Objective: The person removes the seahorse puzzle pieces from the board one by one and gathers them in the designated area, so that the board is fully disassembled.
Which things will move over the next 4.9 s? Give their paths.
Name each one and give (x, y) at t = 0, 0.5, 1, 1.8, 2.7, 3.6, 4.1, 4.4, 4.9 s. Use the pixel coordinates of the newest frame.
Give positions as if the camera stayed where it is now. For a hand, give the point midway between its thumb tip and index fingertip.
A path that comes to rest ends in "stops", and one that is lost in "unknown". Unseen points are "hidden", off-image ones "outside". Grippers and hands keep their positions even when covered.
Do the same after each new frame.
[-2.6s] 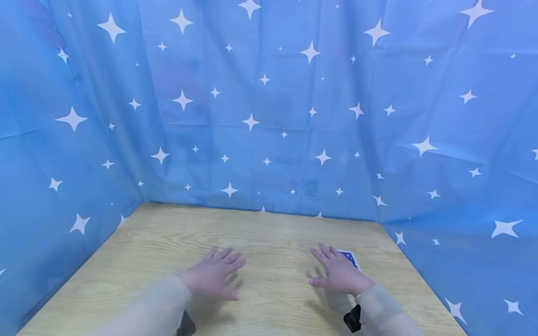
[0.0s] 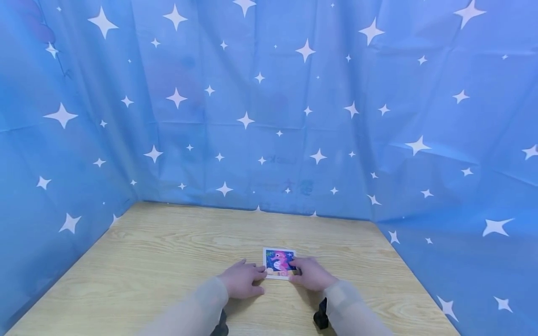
white-framed seahorse puzzle board: (280, 264) (263, 266) (257, 268) stops
blue-green puzzle piece: (271, 255) (271, 255) (271, 255) (271, 255) (271, 255) (227, 252) stops
left hand: (273, 285) (255, 286) (248, 289) (260, 282) stops
right hand: (295, 271) (280, 274) (273, 277) (272, 279) (255, 259) stops

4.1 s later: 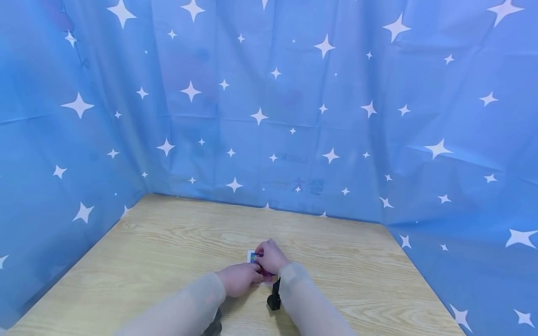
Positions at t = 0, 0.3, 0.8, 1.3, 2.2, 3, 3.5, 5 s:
blue-green puzzle piece: (254, 258) (253, 257) (253, 256) (255, 255) (259, 254) (288, 252) (305, 256) (308, 257)
right hand: (261, 259) (261, 258) (261, 256) (262, 254) (265, 251) (295, 249) (313, 253) (302, 249)

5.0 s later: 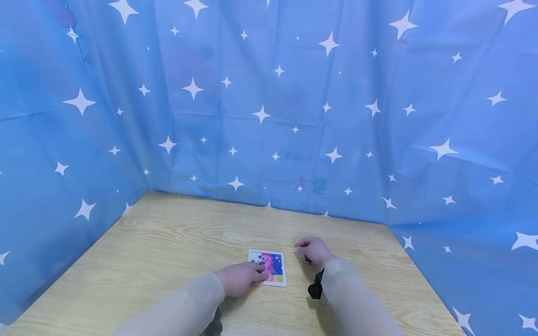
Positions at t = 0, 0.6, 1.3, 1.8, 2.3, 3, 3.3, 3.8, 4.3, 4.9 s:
right hand: (303, 249) (272, 255) (270, 261) (270, 261) (269, 260) (273, 255) stops

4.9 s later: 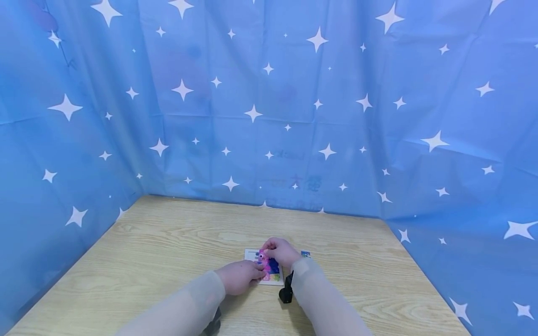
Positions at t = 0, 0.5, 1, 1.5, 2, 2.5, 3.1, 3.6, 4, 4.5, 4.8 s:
pink seahorse-head puzzle piece: (264, 255) (266, 249) (295, 248) (315, 253) (320, 256) stops
right hand: (270, 252) (274, 247) (303, 246) (325, 252) (330, 255) (329, 255) (303, 246) (278, 259) stops

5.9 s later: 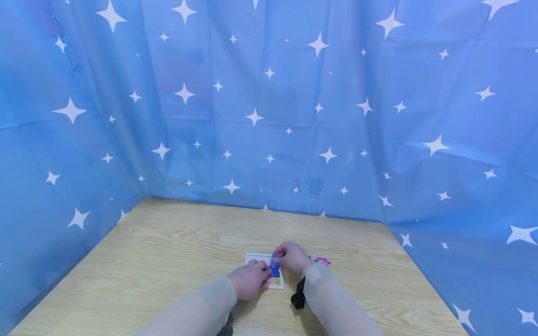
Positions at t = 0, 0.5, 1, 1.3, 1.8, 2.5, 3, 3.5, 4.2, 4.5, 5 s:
dark blue starry puzzle piece: (275, 259) (274, 259) (275, 257) (286, 255) (310, 256) (334, 260) (338, 263) stops
right hand: (281, 258) (280, 257) (283, 255) (293, 252) (318, 252) (343, 258) (346, 261) (347, 261) (301, 249) (281, 260) (279, 266)

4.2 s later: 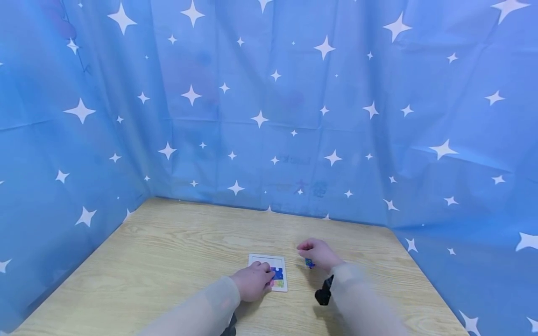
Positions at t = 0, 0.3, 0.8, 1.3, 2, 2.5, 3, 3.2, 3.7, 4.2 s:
left hand: (280, 282) (280, 282) (279, 282) (266, 286) (262, 290) stops
right hand: (305, 251) (284, 262) (283, 268) (282, 268) (279, 262) (263, 268) stops

